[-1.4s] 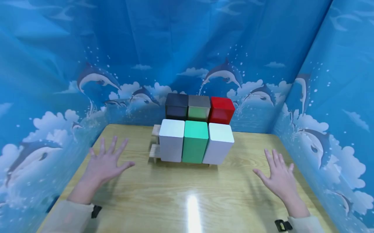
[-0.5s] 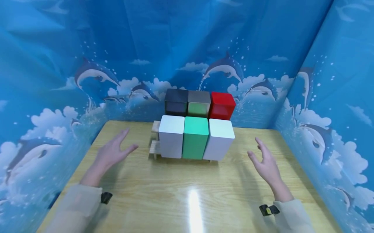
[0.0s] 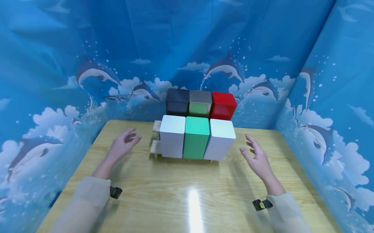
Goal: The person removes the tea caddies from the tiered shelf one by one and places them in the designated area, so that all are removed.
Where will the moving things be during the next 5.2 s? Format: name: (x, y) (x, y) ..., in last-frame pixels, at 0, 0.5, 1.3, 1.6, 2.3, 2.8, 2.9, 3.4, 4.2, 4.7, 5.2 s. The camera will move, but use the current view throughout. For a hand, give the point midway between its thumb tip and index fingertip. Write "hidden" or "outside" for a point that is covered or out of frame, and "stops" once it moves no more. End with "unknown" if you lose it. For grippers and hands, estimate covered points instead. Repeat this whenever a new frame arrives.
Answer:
white tea caddy: (220, 139) (220, 139) (220, 139) (220, 141) (220, 143) (220, 147) (221, 149) (225, 156) (217, 167) (207, 171) (194, 171)
left hand: (137, 132) (142, 129) (150, 126) (151, 126) stops
right hand: (243, 141) (236, 139) (229, 137) (229, 139) (229, 144) (230, 147) (231, 148) (236, 154) (227, 166) (217, 169) (203, 169)

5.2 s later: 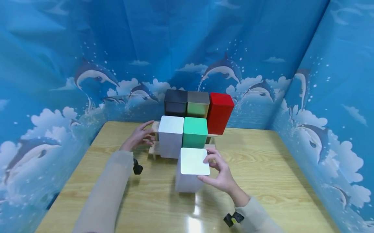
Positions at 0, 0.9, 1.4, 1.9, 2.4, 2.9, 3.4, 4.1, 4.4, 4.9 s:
white tea caddy: (192, 170) (172, 174) (161, 172) (155, 171) stops
right hand: (202, 169) (181, 172) (169, 171) (162, 170) (159, 170) (159, 170) (164, 168) (177, 166) (184, 164) (201, 152)

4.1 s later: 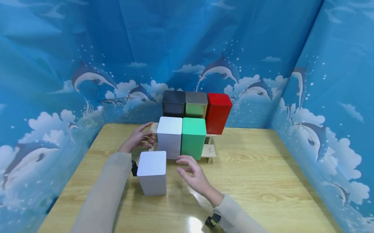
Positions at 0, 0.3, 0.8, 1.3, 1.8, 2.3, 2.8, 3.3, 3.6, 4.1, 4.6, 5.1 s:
green tea caddy: (193, 138) (193, 138) (193, 138) (193, 138) (193, 138) (193, 138) (193, 138) (193, 138) (193, 139) (195, 142) (196, 145) (197, 147)
right hand: (176, 167) (183, 165) (200, 153) (212, 141) (207, 133) (201, 131) (200, 131) (200, 133) (201, 134) (203, 136) (206, 138) (207, 141)

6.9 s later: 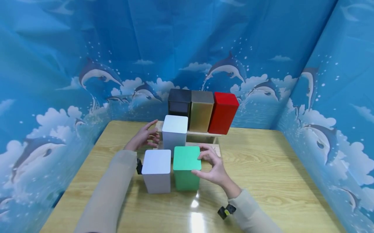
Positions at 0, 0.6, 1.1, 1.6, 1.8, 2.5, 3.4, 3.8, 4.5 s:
right hand: (196, 166) (194, 168) (193, 168) (194, 170) (195, 169) (201, 157) (198, 145) (195, 140) (189, 132)

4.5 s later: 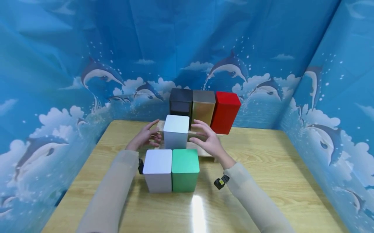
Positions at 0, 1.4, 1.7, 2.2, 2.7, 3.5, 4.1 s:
white tea caddy: (176, 134) (176, 134) (176, 134) (178, 135) (184, 136) (193, 139) (202, 142)
right hand: (190, 132) (184, 129) (184, 129) (187, 131) (192, 132) (202, 134) (212, 136)

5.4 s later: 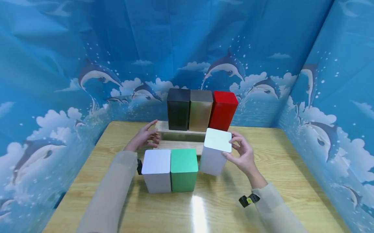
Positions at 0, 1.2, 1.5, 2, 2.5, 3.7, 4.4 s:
white tea caddy: (216, 151) (212, 169) stops
right hand: (227, 148) (223, 165) (222, 167) (221, 166) (220, 166) (230, 161) (232, 160)

